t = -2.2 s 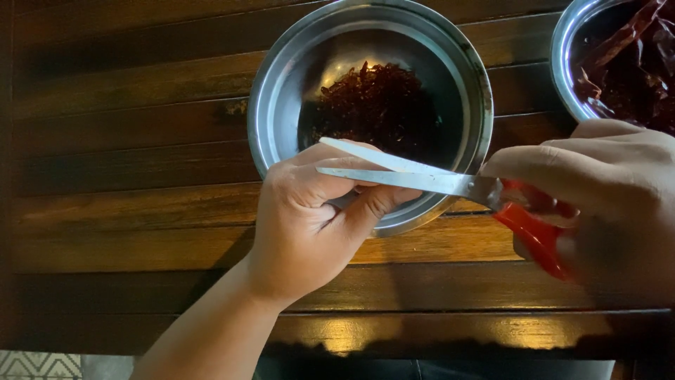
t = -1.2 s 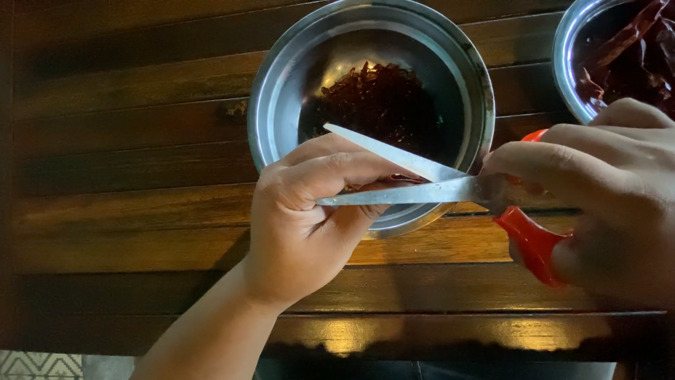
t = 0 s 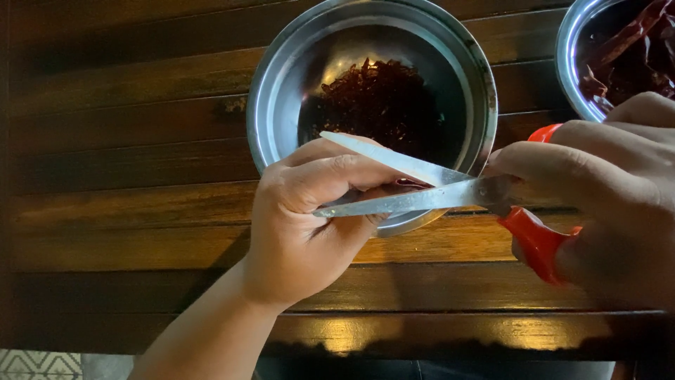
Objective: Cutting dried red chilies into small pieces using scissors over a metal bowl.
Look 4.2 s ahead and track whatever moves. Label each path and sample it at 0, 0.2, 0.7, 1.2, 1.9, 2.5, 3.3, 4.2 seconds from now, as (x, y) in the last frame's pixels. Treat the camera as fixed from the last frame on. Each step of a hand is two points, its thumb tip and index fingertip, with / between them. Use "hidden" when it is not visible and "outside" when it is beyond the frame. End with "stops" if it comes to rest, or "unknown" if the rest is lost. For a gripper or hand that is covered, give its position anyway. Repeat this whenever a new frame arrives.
left hand: (407, 198)/(414, 173) (405, 196)/(405, 180) (403, 194)/(412, 178) (409, 198)/(413, 177) (404, 198)/(404, 177) (410, 197)/(410, 176) (403, 188)/(403, 170) (402, 198)/(398, 172)
right hand: (531, 210)/(492, 168) (521, 212)/(492, 171) (521, 206)/(492, 174) (520, 206)/(489, 181) (524, 223)/(494, 181) (528, 229)/(499, 180) (537, 232)/(493, 163) (535, 231)/(497, 163)

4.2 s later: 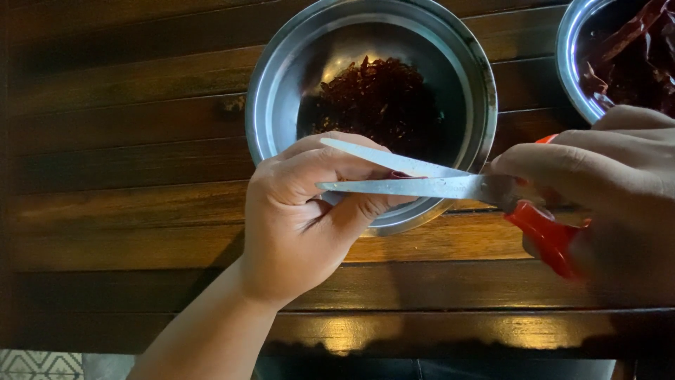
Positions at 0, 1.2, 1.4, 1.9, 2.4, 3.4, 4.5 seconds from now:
red-handled scissors: (488, 188) (500, 175) (500, 182) (496, 180) (493, 182) (492, 193) (502, 187)
left hand: (401, 196)/(396, 171) (404, 181)/(412, 159) (396, 178)/(404, 164) (401, 188)/(408, 166) (403, 188)/(410, 167) (408, 194)/(415, 177) (388, 175)/(394, 158)
right hand: (534, 229)/(497, 161) (532, 230)/(511, 160) (553, 237)/(507, 152) (545, 225)/(507, 149) (544, 228)/(501, 163) (523, 210)/(513, 179) (524, 207)/(520, 174)

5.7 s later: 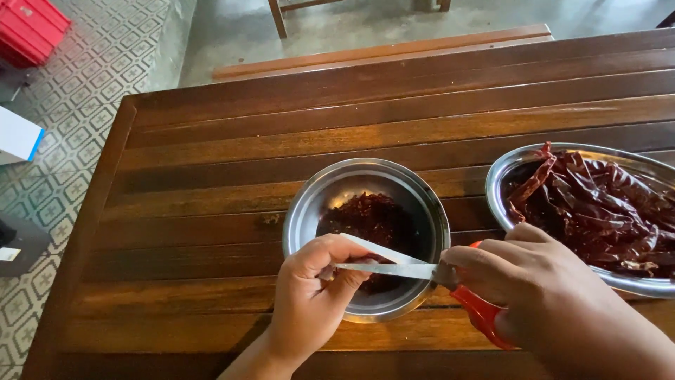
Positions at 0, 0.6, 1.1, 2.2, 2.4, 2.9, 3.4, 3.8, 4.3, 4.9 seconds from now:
red-handled scissors: (441, 273) (444, 265) (442, 263) (443, 265) (443, 266) (447, 262) (450, 261) (444, 265) stops
dried red chili piece: (366, 261) (377, 255) (376, 253) (376, 254) (377, 253) (380, 251) (377, 251) (383, 256) stops
left hand: (369, 267)/(370, 254) (370, 262)/(377, 254) (372, 264)/(376, 250) (375, 264)/(376, 251) (376, 266)/(374, 252) (380, 264)/(381, 251) (369, 263)/(370, 246) (380, 269)/(381, 255) stops
right hand: (508, 306)/(444, 264) (510, 286)/(451, 254) (517, 282)/(448, 249) (519, 276)/(454, 254) (497, 269)/(451, 256) (465, 269)/(448, 259) (475, 283)/(446, 261) (486, 272)/(441, 255) (497, 279)/(446, 257) (483, 275)/(445, 260)

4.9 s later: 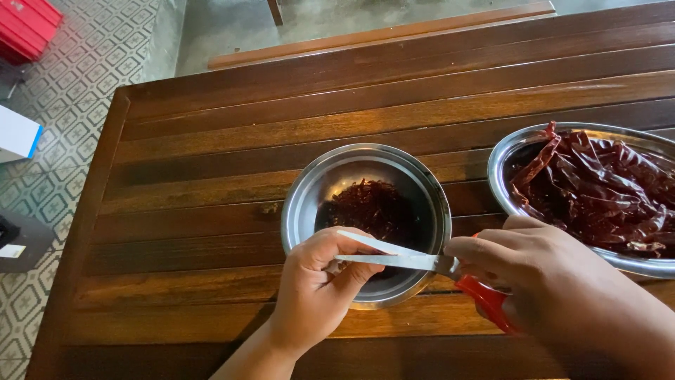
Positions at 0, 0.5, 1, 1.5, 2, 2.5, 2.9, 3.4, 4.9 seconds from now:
right hand: (483, 272)/(444, 256) (494, 265)/(442, 251) (469, 270)/(448, 255) (485, 282)/(449, 261) (518, 283)/(450, 252) (510, 287)/(444, 256) (496, 270)/(453, 254) (471, 278)/(447, 255) (506, 274)/(445, 251)

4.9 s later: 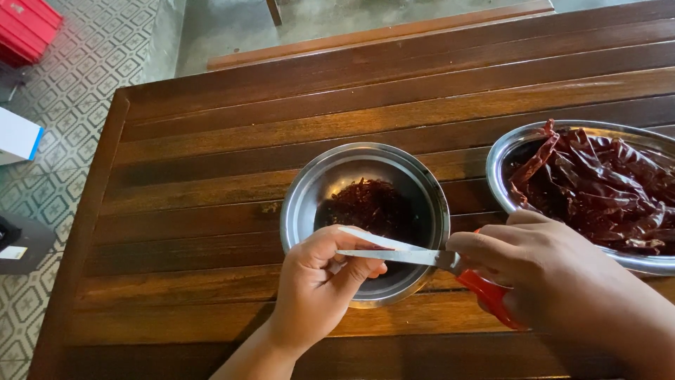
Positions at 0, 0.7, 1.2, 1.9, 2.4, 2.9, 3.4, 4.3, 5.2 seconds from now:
red-handled scissors: (445, 259) (452, 255) (448, 261) (448, 262) (449, 260) (451, 261) (451, 262) (453, 251) (450, 245)
dried red chili piece: (383, 249) (372, 245) (380, 250) (382, 250) (384, 250) (384, 251) (383, 252) (364, 239) (360, 228)
left hand: (379, 262)/(380, 250) (377, 259)/(375, 248) (378, 265)/(377, 248) (381, 261)/(382, 250) (381, 262)/(379, 252) (380, 261)/(383, 251) (378, 261)/(384, 254) (362, 249)/(364, 241) (351, 239)/(354, 230)
right hand: (504, 272)/(443, 249) (480, 270)/(451, 261) (481, 283)/(448, 259) (499, 277)/(446, 253) (500, 265)/(448, 253) (486, 262)/(454, 258) (472, 273)/(451, 260) (475, 263)/(453, 250) (466, 261)/(457, 239)

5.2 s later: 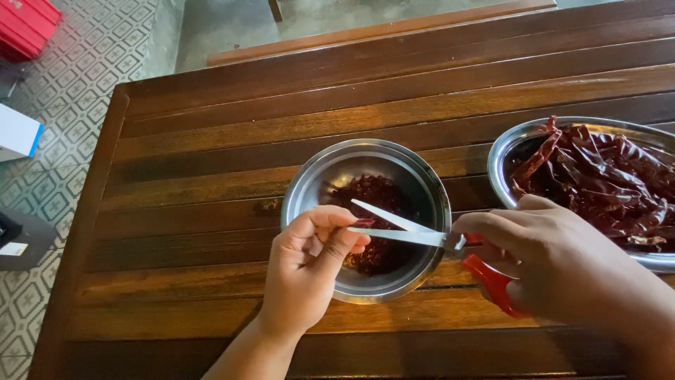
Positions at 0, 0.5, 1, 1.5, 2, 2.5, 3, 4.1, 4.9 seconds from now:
red-handled scissors: (451, 241) (446, 253) (446, 257) (446, 258) (451, 255) (452, 256) (455, 251) (449, 260) (452, 257)
dried red chili piece: (362, 224) (378, 241) (385, 246) (386, 247) (385, 243) (384, 245) (381, 240) (388, 249) (387, 245)
left hand: (352, 235)/(356, 225) (366, 247)/(372, 238) (370, 253)/(373, 245) (371, 255)/(377, 246) (378, 255)/(384, 240) (376, 255)/(380, 245) (373, 249)/(373, 241) (377, 259)/(381, 246) (374, 255)/(378, 243)
right hand: (468, 257)/(459, 235) (478, 276)/(449, 244) (484, 276)/(445, 247) (508, 273)/(448, 248) (485, 267)/(451, 253) (490, 256)/(453, 251) (493, 276)/(458, 248) (497, 283)/(449, 247) (485, 275)/(452, 251)

